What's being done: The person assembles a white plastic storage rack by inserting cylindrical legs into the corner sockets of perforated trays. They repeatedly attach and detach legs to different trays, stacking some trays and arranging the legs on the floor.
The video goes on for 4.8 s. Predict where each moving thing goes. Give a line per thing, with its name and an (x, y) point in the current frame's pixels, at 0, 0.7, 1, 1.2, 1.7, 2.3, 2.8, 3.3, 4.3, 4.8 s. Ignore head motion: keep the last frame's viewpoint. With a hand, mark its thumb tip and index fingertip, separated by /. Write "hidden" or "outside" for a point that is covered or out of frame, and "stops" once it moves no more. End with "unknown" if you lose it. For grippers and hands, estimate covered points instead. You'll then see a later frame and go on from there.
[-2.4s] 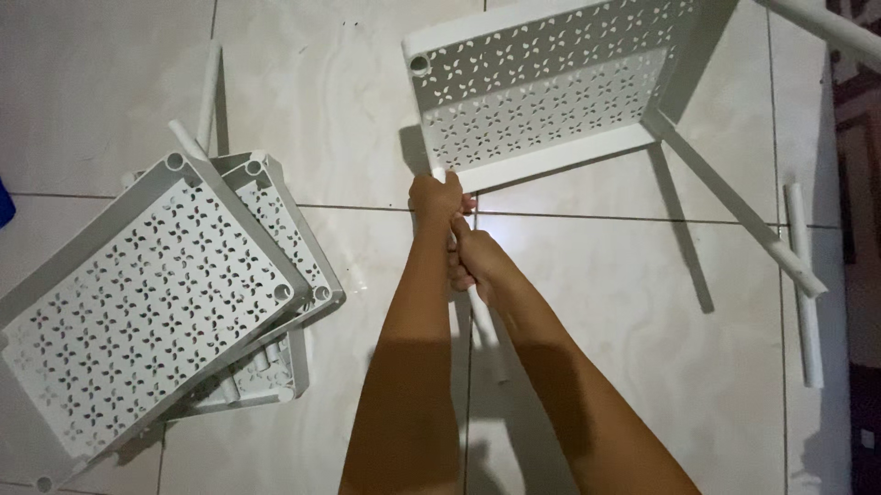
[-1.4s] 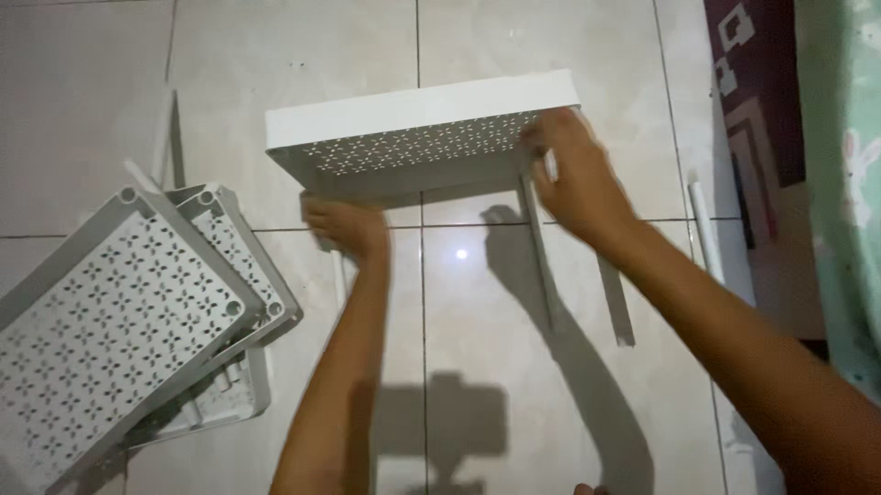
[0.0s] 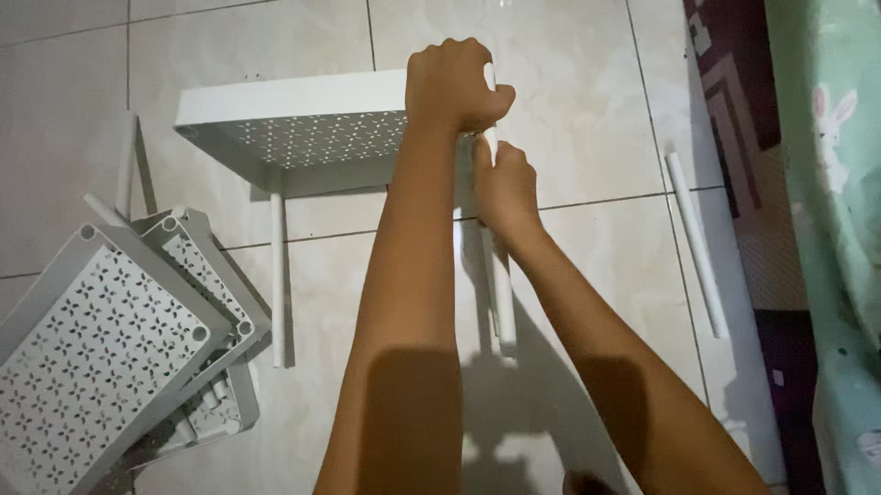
white perforated plastic tray: (330, 133) (321, 142) (326, 142) (330, 160) (341, 185) (343, 187) (337, 202) (267, 190) (303, 199) (303, 199)
white cylindrical rack leg: (498, 247) (522, 238) (512, 237) (545, 227) (563, 226) (561, 196) (570, 203) (607, 260) (535, 257) (537, 244)
white cylindrical rack leg: (487, 268) (499, 275) (506, 274) (500, 237) (517, 236) (524, 235) (522, 223) (465, 220) (489, 236) (489, 236)
white cylindrical rack leg: (278, 275) (288, 290) (291, 288) (304, 295) (325, 292) (328, 279) (330, 287) (323, 310) (308, 357) (308, 357)
left hand: (494, 93)/(474, 83) (494, 87)/(472, 69) (489, 85)/(469, 82) (498, 76)/(482, 48) (477, 99)/(490, 74) (471, 88)/(485, 69) (467, 104)/(475, 72) (415, 104)/(403, 72) (483, 186)/(516, 141) (475, 224)/(458, 179)
right hand: (484, 140)/(482, 175) (504, 104)/(502, 149) (503, 108)/(498, 159) (494, 104)/(503, 141) (501, 112)/(512, 162) (505, 109)/(523, 138) (480, 110)/(503, 138) (550, 196)/(561, 208) (510, 194)/(528, 189) (524, 204)/(540, 165)

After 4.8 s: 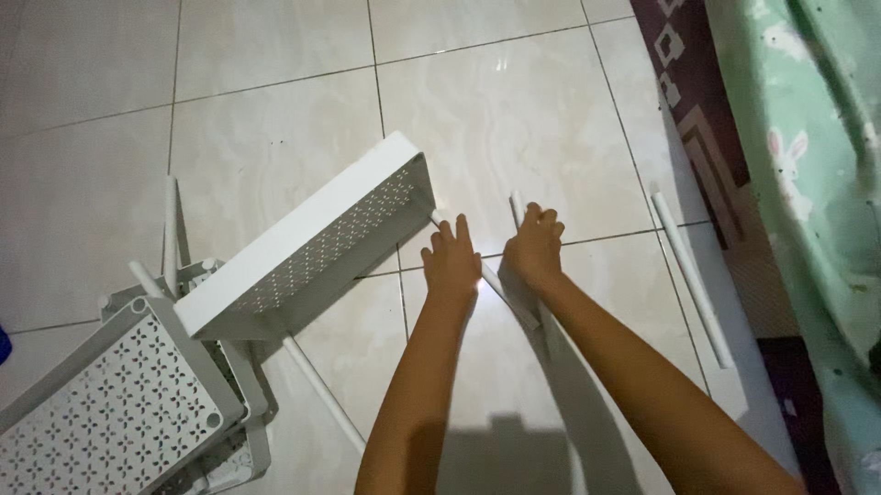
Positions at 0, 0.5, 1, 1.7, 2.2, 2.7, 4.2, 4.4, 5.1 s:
white perforated plastic tray: (314, 247) (314, 247) (318, 230) (336, 235) (356, 169) (179, 97) (341, 192) (328, 181) (357, 176)
white cylindrical rack leg: (534, 275) (499, 286) stops
white cylindrical rack leg: (487, 272) (467, 247) (485, 307) (507, 326) (507, 303) (465, 192) (420, 344) (405, 321) (398, 313)
white cylindrical rack leg: (325, 395) (325, 395) (232, 386) (299, 398) (333, 294) (378, 230) (450, 201) (451, 145) (492, 138)
left hand: (476, 259)/(459, 219) (417, 269)/(421, 224) (419, 262)/(437, 215) (468, 242)/(472, 227) (470, 170)/(466, 145) (327, 47)/(325, 6) (314, 241)/(317, 208) (299, 253)/(289, 214) (318, 265)/(300, 223)
right hand: (520, 238)/(531, 204) (474, 266)/(470, 243) (451, 270)/(454, 275) (474, 263)/(475, 286) (496, 201)/(469, 222) (434, 95)/(415, 150) (311, 271)/(357, 301) (294, 284)/(333, 314) (318, 286)/(354, 315)

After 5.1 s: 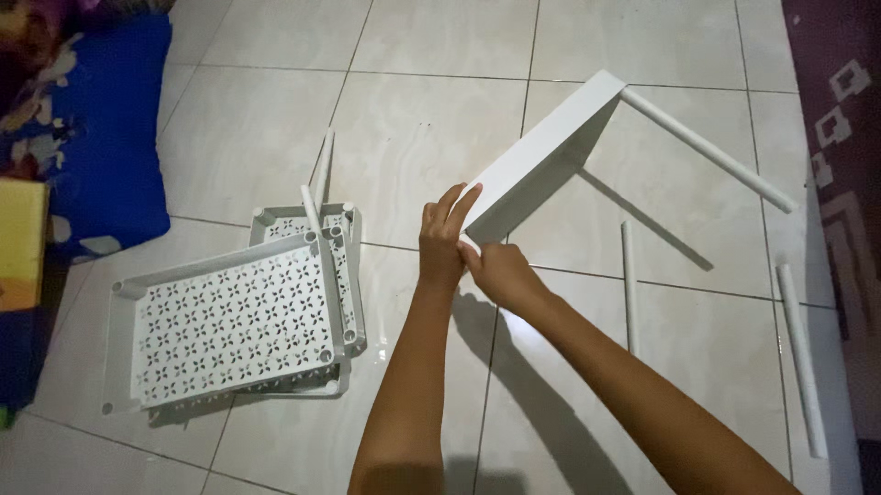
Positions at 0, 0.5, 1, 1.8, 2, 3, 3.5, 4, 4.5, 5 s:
white perforated plastic tray: (540, 162) (545, 179) (550, 180) (557, 179) (576, 183) (576, 164) (568, 158) (552, 167) (487, 235) (485, 260)
white cylindrical rack leg: (516, 296) (498, 339) (525, 337) (545, 321) (529, 312) (515, 269) (519, 268) (559, 304) (660, 360) (667, 318)
white cylindrical rack leg: (708, 150) (732, 199) (735, 192) (727, 182) (742, 219) (743, 180) (733, 169) (759, 152) (674, 140) (529, 107)
left hand: (469, 230)/(475, 189) (456, 225)/(464, 186) (463, 224)/(471, 187) (475, 225)/(477, 190) (495, 231)/(489, 193) (483, 198)/(493, 166) (481, 196)/(489, 163) (460, 201)/(479, 156) (400, 225)/(411, 198) (441, 244)/(449, 224)
right hand: (463, 248)/(484, 283) (455, 239)/(468, 272) (457, 249)/(473, 272) (472, 245)/(493, 279) (478, 232)/(490, 268) (479, 206)/(485, 241) (472, 233)/(494, 256) (511, 266)/(532, 279) (637, 306)/(653, 304) (586, 268)/(593, 238)

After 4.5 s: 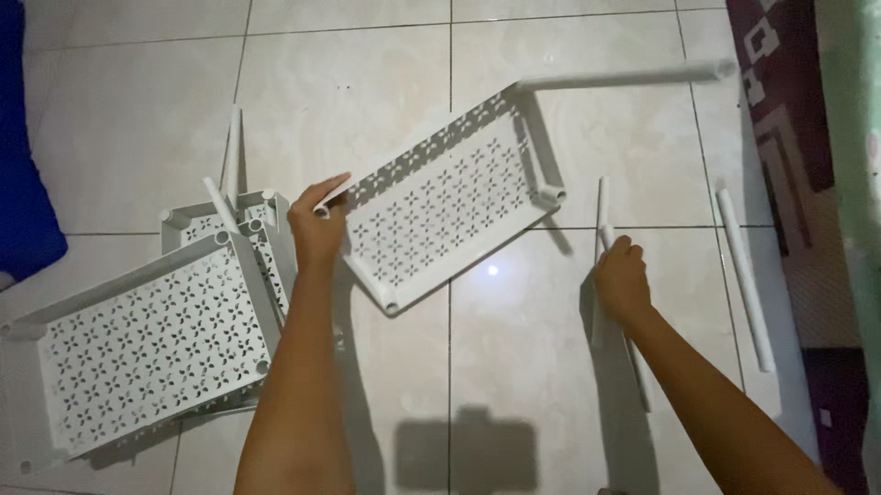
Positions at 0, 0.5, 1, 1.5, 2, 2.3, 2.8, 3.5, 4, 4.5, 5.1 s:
white perforated plastic tray: (438, 203) (439, 231) (435, 234) (435, 195) (394, 193) (392, 203) (346, 161) (385, 145) (453, 129) (469, 126) (476, 106)
white cylindrical rack leg: (626, 316) (663, 392) stops
white cylindrical rack leg: (626, 76) (468, 51) (546, 84) (588, 125) (499, 206) (494, 220) (497, 294) (537, 247) (541, 264) (559, 265) (547, 243)
left hand: (339, 205)/(346, 172) (389, 220)/(395, 197) (516, 231)/(490, 198) (510, 221)/(515, 235) (427, 304)/(423, 269) (479, 270)/(479, 246) (466, 245)/(464, 193) (519, 101)/(478, 49) (545, 117)/(529, 73) (555, 107)/(525, 72) (510, 75)/(478, 48)
right hand: (601, 257)/(616, 253) (546, 226)/(550, 194) (514, 278)/(519, 268) (507, 261)/(506, 248) (582, 236)/(571, 249) (501, 210)/(491, 253) (472, 247)/(467, 252) (494, 160)/(485, 195) (511, 138)/(520, 186) (529, 127)/(515, 185) (487, 128)/(494, 187)

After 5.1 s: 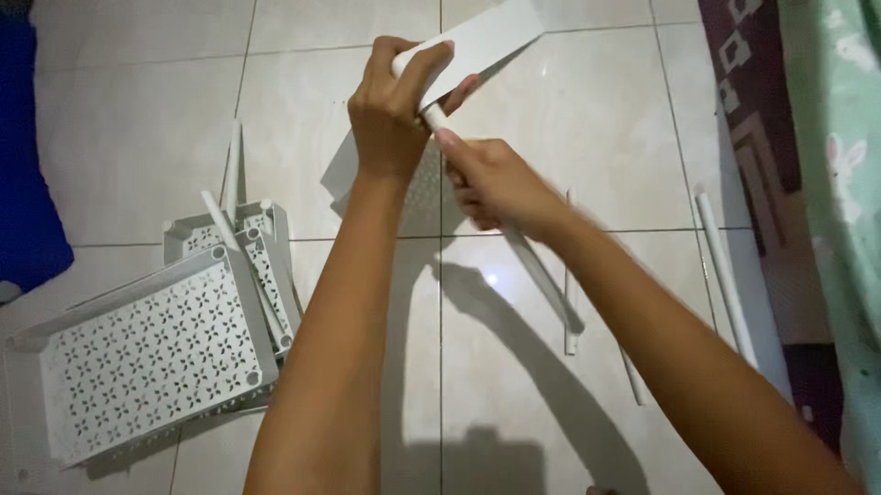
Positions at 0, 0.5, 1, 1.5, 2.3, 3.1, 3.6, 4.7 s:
white perforated plastic tray: (447, 103) (483, 78) (455, 79) (458, 89) (458, 103) (434, 280) (403, 297) (403, 297)
white cylindrical rack leg: (505, 223) (516, 260) (490, 182) (458, 207) (413, 209) (600, 291) (526, 308) (526, 308)
left hand: (477, 72)/(445, 47) (473, 79)/(439, 43) (431, 76)/(400, 59) (431, 95)/(404, 69) (424, 102)/(400, 78) (316, 218)/(309, 228) (297, 244)/(252, 215) (225, 330)/(131, 315)
right hand: (457, 122)/(466, 179) (436, 122)/(459, 182) (408, 140)/(460, 168) (400, 139)/(433, 171) (394, 154)/(431, 184) (566, 245)/(580, 239) (407, 254)/(407, 197) (292, 289)/(276, 230)

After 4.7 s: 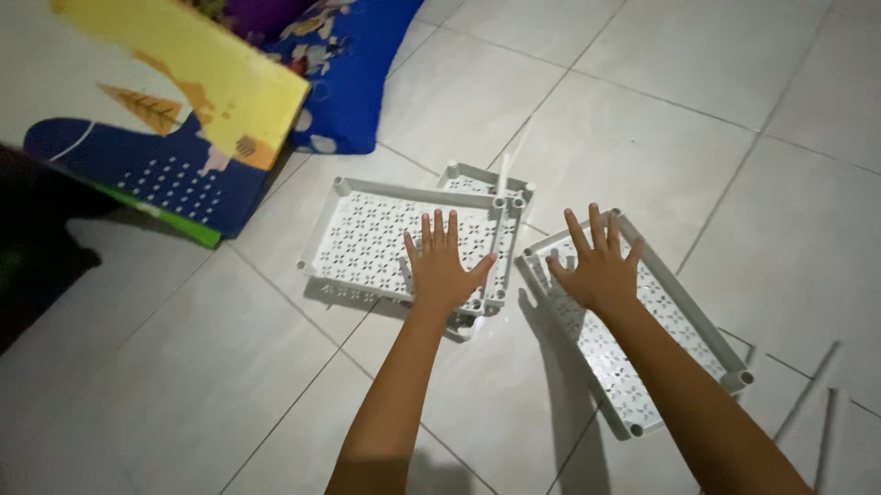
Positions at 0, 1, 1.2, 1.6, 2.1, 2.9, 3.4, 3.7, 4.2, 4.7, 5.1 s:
white perforated plastic tray: (633, 327) (633, 327) (644, 331) (712, 313) (707, 316) (737, 346) (720, 341) (723, 321) (730, 308) (723, 301) (711, 306)
left hand: (494, 258)/(448, 210) (492, 271)/(472, 226) (523, 285)/(538, 245) (577, 332)/(597, 320) (585, 326)/(585, 325) (639, 345)/(641, 333) (605, 294)/(619, 263) (604, 278)/(616, 252) (611, 263)/(625, 233) (606, 264)/(618, 235) (602, 271)/(612, 243)
right hand: (549, 261)/(567, 212) (554, 323)/(566, 283) (573, 336)/(572, 318) (678, 376)/(653, 344) (771, 423)/(766, 399) (817, 436)/(827, 410) (843, 434)/outside (858, 413)/outside (865, 393)/outside (855, 389)/outside (832, 387)/(862, 353)

